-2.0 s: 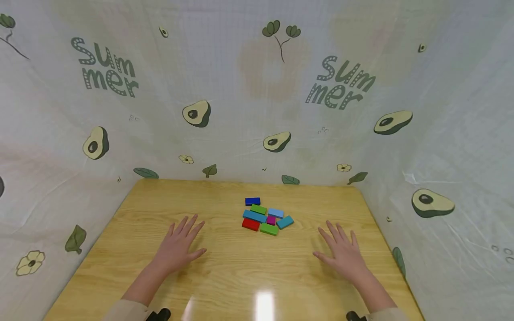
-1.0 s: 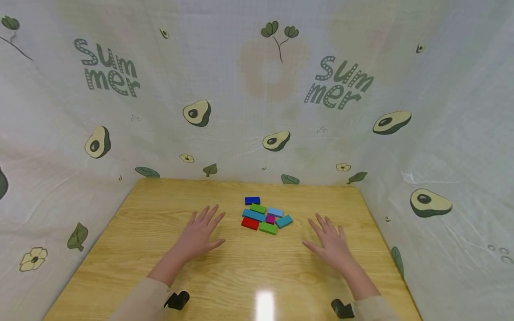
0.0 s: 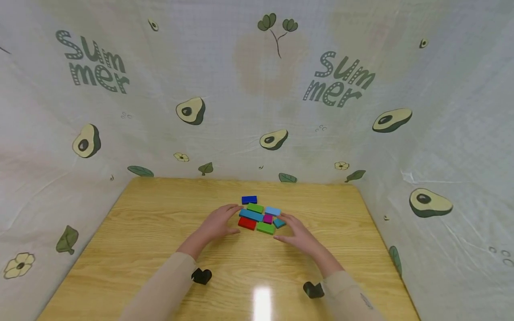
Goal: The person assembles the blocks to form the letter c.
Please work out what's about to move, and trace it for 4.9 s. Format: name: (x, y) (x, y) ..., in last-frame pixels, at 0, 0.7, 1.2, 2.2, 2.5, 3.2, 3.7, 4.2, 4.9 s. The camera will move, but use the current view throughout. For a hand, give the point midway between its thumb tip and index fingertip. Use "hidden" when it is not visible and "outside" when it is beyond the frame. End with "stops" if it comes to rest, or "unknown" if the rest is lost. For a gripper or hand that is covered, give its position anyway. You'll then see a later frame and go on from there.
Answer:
long blue block: (251, 215) (252, 215) (252, 215) (253, 217) (252, 218) (254, 218) (255, 217) (245, 218) (242, 239)
left hand: (242, 222) (244, 217) (245, 218) (248, 229) (247, 231) (253, 224) (256, 223) (247, 223) (245, 245)
right hand: (277, 229) (270, 231) (270, 230) (268, 231) (265, 231) (266, 230) (270, 230) (264, 233) (258, 242)

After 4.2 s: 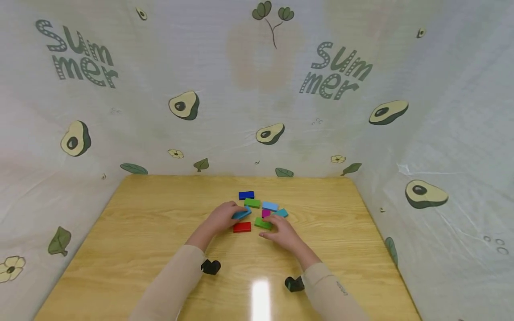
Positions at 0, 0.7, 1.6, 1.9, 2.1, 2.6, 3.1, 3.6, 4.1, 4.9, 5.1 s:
long blue block: (242, 214) (239, 236) (244, 248) (244, 253) stops
left hand: (244, 219) (242, 241) (247, 254) stops
right hand: (262, 229) (255, 238) (258, 248) (258, 249) (259, 250) (261, 248) (263, 247) (264, 238) (266, 228) stops

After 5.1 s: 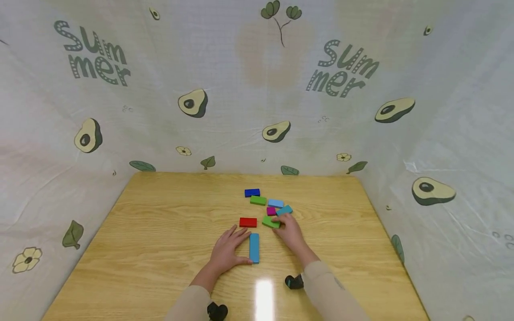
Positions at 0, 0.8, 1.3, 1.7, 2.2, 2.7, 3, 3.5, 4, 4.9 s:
long blue block: (255, 248) (256, 244) (257, 236) stops
green block: (271, 222) (273, 235) (273, 242) (272, 248) (270, 255) (266, 258) stops
red block: (248, 222) (249, 218) (251, 212) stops
left hand: (253, 250) (255, 246) (256, 238) unknown
right hand: (274, 228) (275, 242) (274, 251) (273, 255) (272, 263) (267, 267) stops

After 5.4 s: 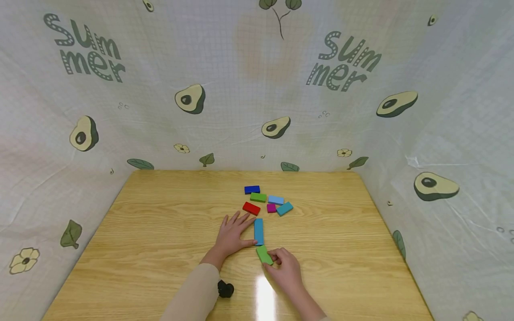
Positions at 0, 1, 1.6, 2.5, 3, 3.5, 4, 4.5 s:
small magenta block: (271, 208) (271, 208) (271, 208) (264, 203) (261, 196) (259, 192) stops
pale blue block: (275, 200) (275, 200) (275, 200) (275, 200) (273, 193) stops
teal block: (284, 209) (284, 209) (284, 209) (285, 205) (282, 202) (284, 199) stops
right hand: (266, 264) (267, 264) (273, 235) (261, 213) (256, 210) (256, 205) (256, 205) (262, 207)

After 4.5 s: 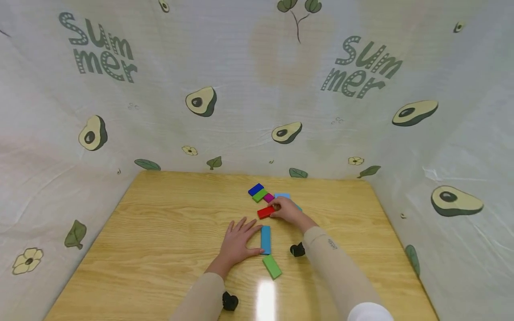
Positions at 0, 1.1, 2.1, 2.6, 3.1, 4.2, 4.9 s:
right hand: (269, 214) (276, 217) (273, 215) (274, 216) (274, 217) (271, 206) (259, 200)

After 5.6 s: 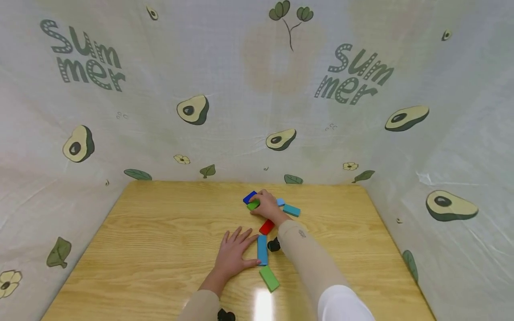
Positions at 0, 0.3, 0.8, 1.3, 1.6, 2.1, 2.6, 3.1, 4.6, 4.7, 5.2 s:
green block: (254, 205) (254, 205) (260, 203) (276, 208) (280, 212) (285, 219) stops
right hand: (250, 210) (250, 210) (256, 208) (271, 211) (275, 216) (280, 223) (282, 224) (282, 223) (286, 219) stops

